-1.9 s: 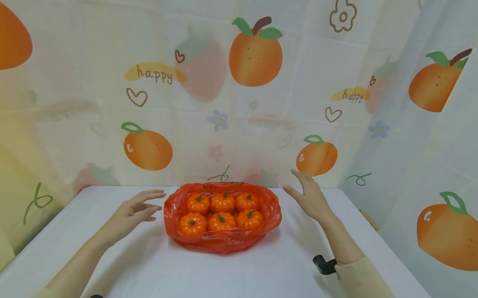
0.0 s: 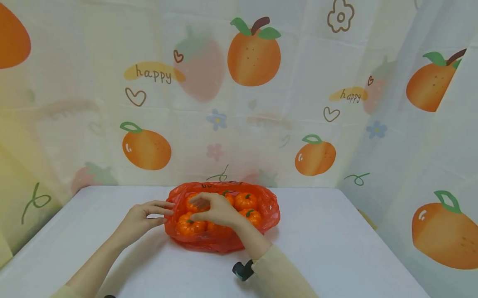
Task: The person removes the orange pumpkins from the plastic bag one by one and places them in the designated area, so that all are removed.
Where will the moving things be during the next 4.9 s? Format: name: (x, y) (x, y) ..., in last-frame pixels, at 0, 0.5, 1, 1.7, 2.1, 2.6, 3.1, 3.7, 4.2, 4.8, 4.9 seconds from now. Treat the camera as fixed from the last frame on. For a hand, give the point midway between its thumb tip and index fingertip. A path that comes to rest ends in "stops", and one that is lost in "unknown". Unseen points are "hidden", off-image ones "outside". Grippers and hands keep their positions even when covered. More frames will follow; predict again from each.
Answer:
small orange pumpkin: (191, 225) (191, 225) (191, 225) (190, 225) (191, 225) (191, 222) (198, 211) (220, 192) (249, 183) (274, 182) (277, 182)
right hand: (186, 209) (182, 213) (182, 219) (183, 224) (183, 224) (184, 220) (191, 208) (215, 189) (244, 181) (268, 178) (271, 178)

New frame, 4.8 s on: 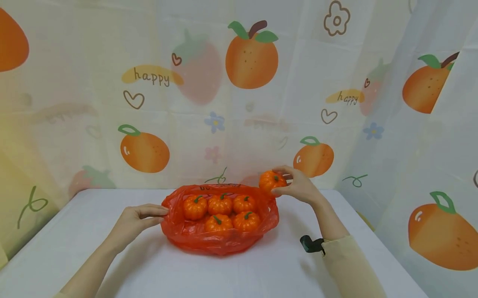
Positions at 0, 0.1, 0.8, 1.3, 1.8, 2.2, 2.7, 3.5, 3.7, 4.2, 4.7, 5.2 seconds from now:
small orange pumpkin: (273, 184) (275, 184) (292, 188) (297, 194) (298, 202) (297, 205) stops
right hand: (266, 180) (270, 180) (286, 183) (291, 188) (292, 196) (291, 199) (289, 202) (289, 202) (289, 202) (291, 197) (292, 187) (286, 181)

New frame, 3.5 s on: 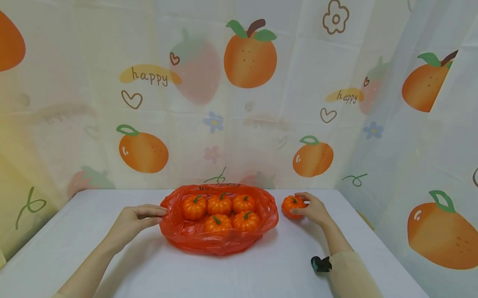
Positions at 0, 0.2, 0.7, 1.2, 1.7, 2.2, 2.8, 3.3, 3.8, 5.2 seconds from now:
right hand: (288, 202) (288, 202) (290, 196) (291, 186) (285, 180) (267, 181) (245, 190) (231, 198) (220, 204) (208, 224)

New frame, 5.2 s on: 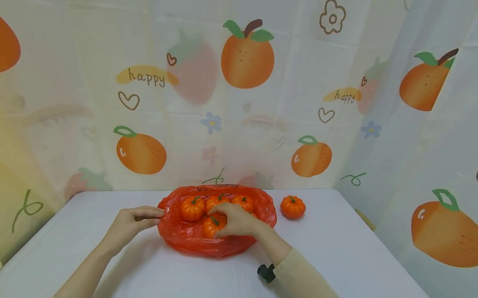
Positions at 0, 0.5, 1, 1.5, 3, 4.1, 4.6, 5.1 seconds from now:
small orange pumpkin: (216, 226) (216, 227) (215, 226) (215, 219) (240, 191) (263, 181) (276, 182) (293, 185)
right hand: (206, 225) (207, 227) (206, 226) (208, 218) (231, 189) (254, 178) (268, 177) (285, 179)

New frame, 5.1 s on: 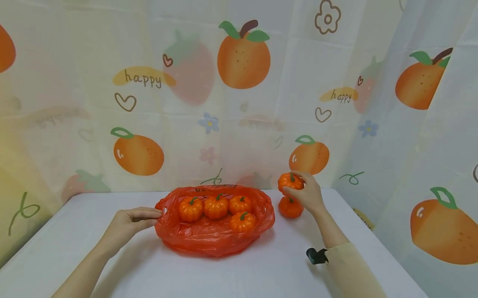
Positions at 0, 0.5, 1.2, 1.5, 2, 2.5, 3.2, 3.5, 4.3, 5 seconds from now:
small orange pumpkin: (291, 185) (303, 188) (312, 194) (314, 196) (316, 199) (316, 203) stops
right hand: (282, 179) (296, 181) (307, 187) (308, 189) (310, 192) (310, 197) (309, 199) (308, 200) (309, 198) (313, 188)

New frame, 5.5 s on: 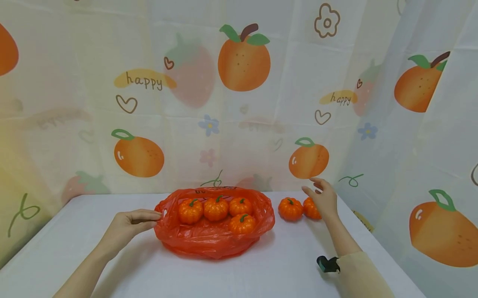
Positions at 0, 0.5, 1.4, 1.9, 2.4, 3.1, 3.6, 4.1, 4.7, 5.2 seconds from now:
right hand: (301, 182) (282, 178) (248, 192) (239, 202) (236, 210) (234, 216) (234, 219) (234, 222) (234, 220) (234, 211)

